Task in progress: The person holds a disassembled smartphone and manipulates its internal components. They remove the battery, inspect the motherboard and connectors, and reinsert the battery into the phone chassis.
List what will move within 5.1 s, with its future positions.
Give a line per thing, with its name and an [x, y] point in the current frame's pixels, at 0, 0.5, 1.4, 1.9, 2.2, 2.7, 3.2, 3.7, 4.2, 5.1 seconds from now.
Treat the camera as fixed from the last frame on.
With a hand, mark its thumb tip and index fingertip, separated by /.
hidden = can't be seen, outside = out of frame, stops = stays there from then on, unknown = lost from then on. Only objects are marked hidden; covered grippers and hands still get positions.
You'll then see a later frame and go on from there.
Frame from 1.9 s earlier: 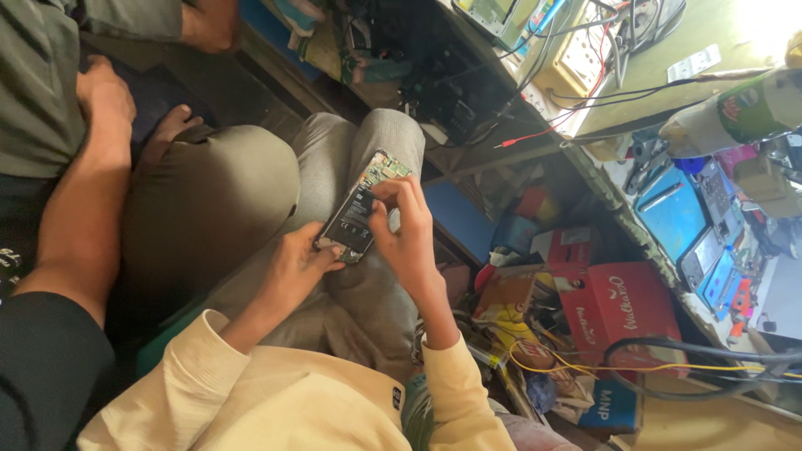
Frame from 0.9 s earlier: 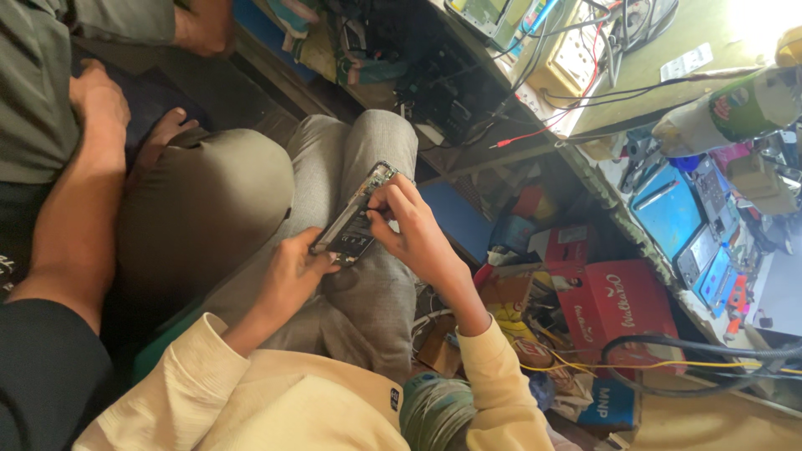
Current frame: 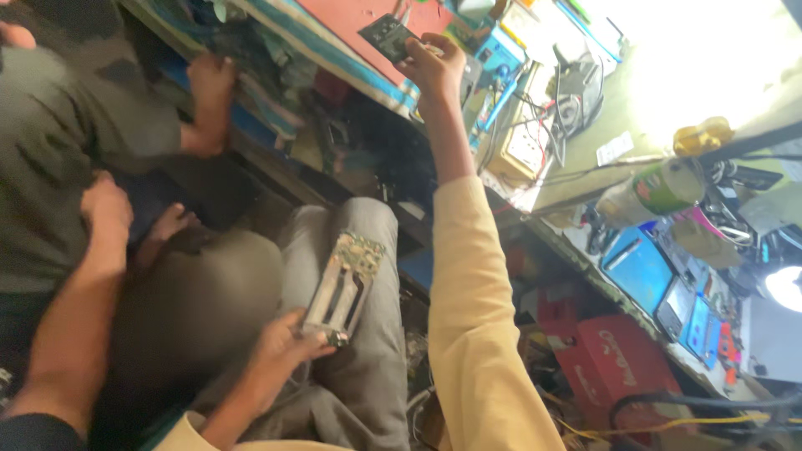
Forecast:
disassembled smartphone: [345, 288] [340, 282] [347, 260] [338, 250] [339, 255] [349, 275] [358, 242] [384, 256] [373, 254] [348, 238]
black phone battery: [388, 39] hidden hidden hidden hidden hidden [393, 77] stops
left hand: [327, 327]/[337, 315] [322, 332]/[328, 312] [323, 336]/[332, 308] [316, 330]/[324, 300] [322, 336]/[328, 303] [335, 341]/[347, 314] [335, 326]/[345, 289] [332, 318]/[343, 320] [321, 314]/[336, 312] [308, 308]/[316, 303]
right hand: [403, 14]/[419, 6] [423, 79]/[433, 67] [352, 325]/[361, 270] [358, 341]/[355, 318] [362, 341]/[354, 330] [377, 341]/[368, 338] [392, 340]/[402, 287] [364, 321]/[375, 304] [361, 320]/[370, 298] [376, 307]/[388, 281]

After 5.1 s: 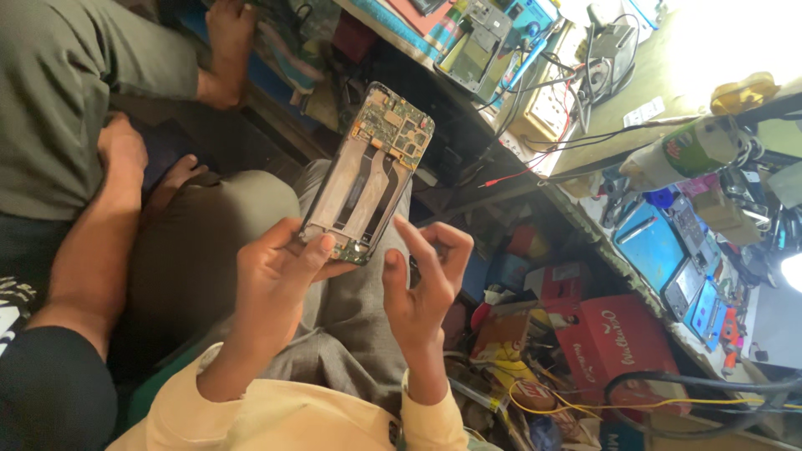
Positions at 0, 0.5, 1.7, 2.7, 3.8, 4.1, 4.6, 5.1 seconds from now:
left hand: [325, 240]/[332, 238] [323, 244]/[325, 243] [339, 262]/[345, 245] [325, 254]/[333, 241] [330, 259]/[335, 238] [327, 255]/[334, 241] [324, 255]/[331, 238] [340, 265]/[340, 243]
right hand: [391, 247]/[404, 221] [355, 279]/[358, 255] [372, 250]/[382, 241] [350, 286]/[357, 265] [342, 277]/[345, 233] [350, 287]/[357, 249] [360, 291]/[371, 258] [362, 256]/[373, 222]

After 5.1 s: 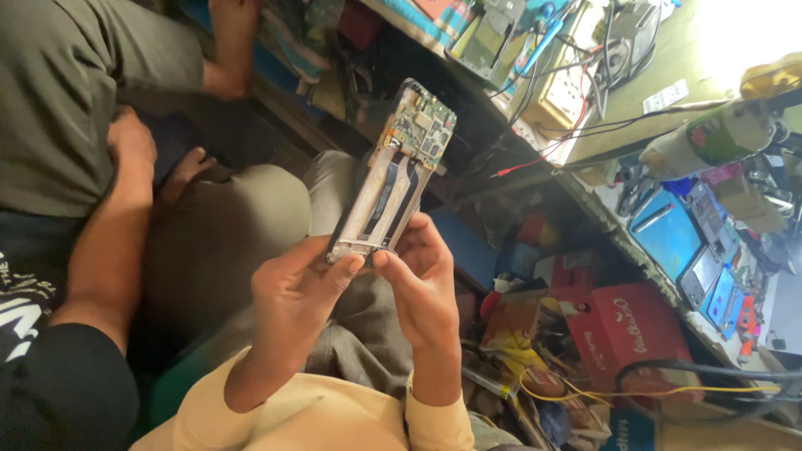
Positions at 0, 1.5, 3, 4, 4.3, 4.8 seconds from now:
disassembled smartphone: [391, 173] [394, 178] [329, 225] [361, 151] [438, 124] [473, 162]
black phone battery: hidden hidden outside outside [500, 136] [482, 216]
left hand: [355, 261]/[355, 239] [353, 266]/[353, 245] [282, 209]/[351, 212] [317, 104]/[398, 123] [380, 84]/[465, 97] [411, 133]/[469, 146]
right hand: [377, 252]/[387, 217] [381, 256]/[383, 229] [394, 219]/[406, 222] outside [524, 97]/[551, 81] [472, 180]/[525, 163]

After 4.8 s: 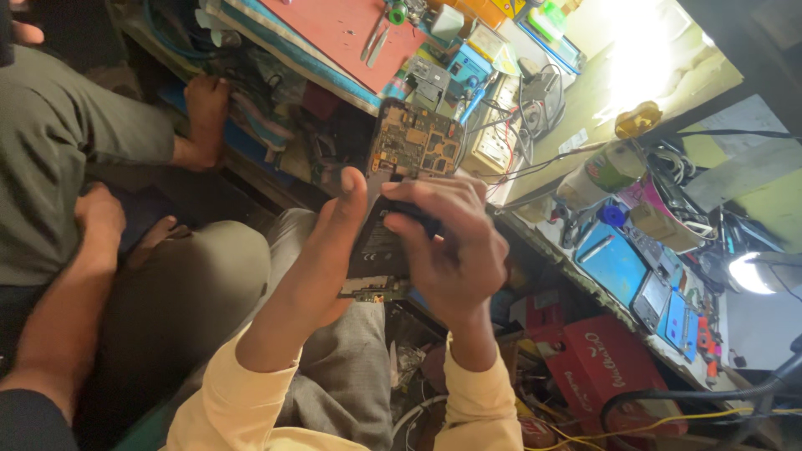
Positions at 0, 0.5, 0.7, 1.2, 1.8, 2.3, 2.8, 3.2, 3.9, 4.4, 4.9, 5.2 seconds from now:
disassembled smartphone: [401, 200] [414, 219] [422, 228] [430, 233] [420, 190] [409, 162] [387, 151] [394, 201] [373, 202] [397, 214] [402, 207] [396, 216]
black phone battery: [388, 236] [407, 237] [410, 252] [416, 260] [414, 215] [403, 189] [374, 179] [383, 221] [362, 223] [380, 238] [383, 230] [381, 241]
left hand: [338, 178]/[400, 188] [394, 236]/[430, 220] [394, 245]/[422, 239] [388, 240]/[422, 227] [396, 245]/[425, 181] [378, 212]/[380, 160] [346, 181]/[351, 148] [366, 210]/[366, 193] [355, 202]/[357, 175] [379, 222]/[379, 185] [391, 232]/[381, 186] [383, 233]/[380, 193]
right hand: [391, 212]/[426, 191] [391, 238]/[463, 204] [405, 250]/[518, 207] [431, 236]/[510, 194] [413, 249]/[451, 211] [423, 213]/[423, 198] [389, 209]/[385, 203] [425, 219]/[432, 201] [401, 221]/[436, 198] [404, 220]/[425, 217] [414, 228]/[427, 225] [404, 230]/[428, 230]

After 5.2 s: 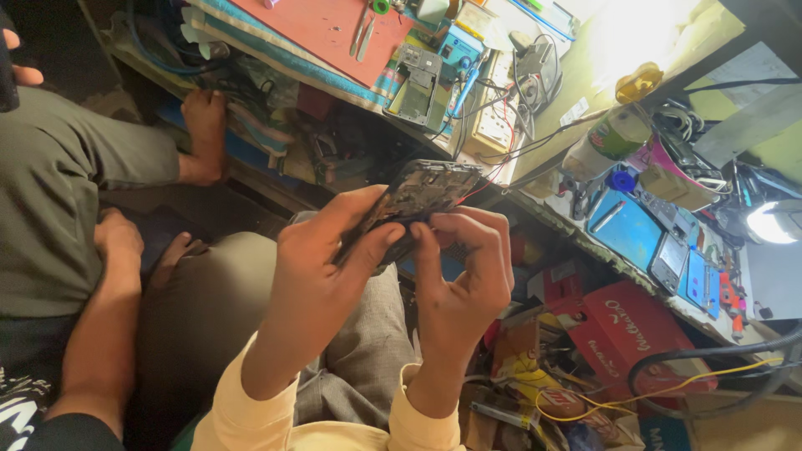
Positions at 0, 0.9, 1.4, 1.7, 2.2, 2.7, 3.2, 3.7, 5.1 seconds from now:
disassembled smartphone: [407, 213] [427, 245] [445, 235] [445, 240] [444, 240] [442, 237] [453, 249] [437, 252] [386, 207]
left hand: [397, 232]/[389, 192] [411, 267]/[404, 223] [417, 269]/[416, 226] [423, 278]/[420, 232] [420, 279]/[419, 233] [155, 249]/[177, 223] [101, 275]/[127, 236] [307, 276]/[309, 241] [361, 212]/[352, 168]
right hand: [416, 225]/[440, 223] [423, 261]/[484, 223] [436, 250]/[490, 241] [434, 245]/[458, 252] [434, 252]/[450, 258] [413, 258]/[435, 241] [407, 263]/[443, 245] [407, 300]/[442, 265] [398, 240]/[395, 213]

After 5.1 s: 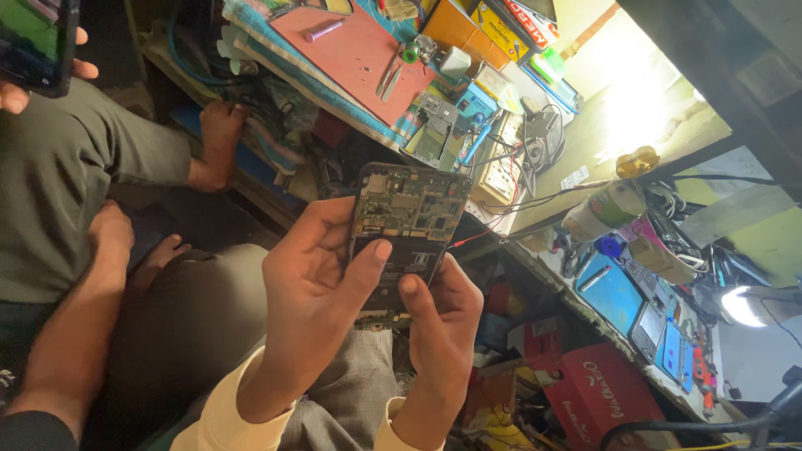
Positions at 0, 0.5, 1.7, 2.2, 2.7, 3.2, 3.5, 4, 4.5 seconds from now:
disassembled smartphone: [401, 244] [396, 244] [407, 245] [402, 235] [394, 260] [381, 268] [358, 257] [325, 251] [321, 252]
black phone battery: [397, 272] [392, 269] [398, 270] [393, 259] [392, 282] [378, 288] [358, 278] [332, 274] [328, 275]
left hand: [380, 246]/[377, 204] [384, 243]/[375, 207] [389, 238]/[390, 207] [385, 234]/[390, 193] [374, 220]/[379, 176] [354, 206]/[357, 196] [326, 201]/[330, 186] [294, 195]/[289, 175] [289, 196]/[277, 169]
right hand: [406, 277]/[405, 250] [394, 276]/[391, 241] [397, 274]/[391, 250] [401, 264]/[391, 240] [396, 283]/[389, 256] [384, 291]/[378, 261] [361, 287]/[357, 255] [334, 284]/[334, 268] [332, 283]/[330, 260]

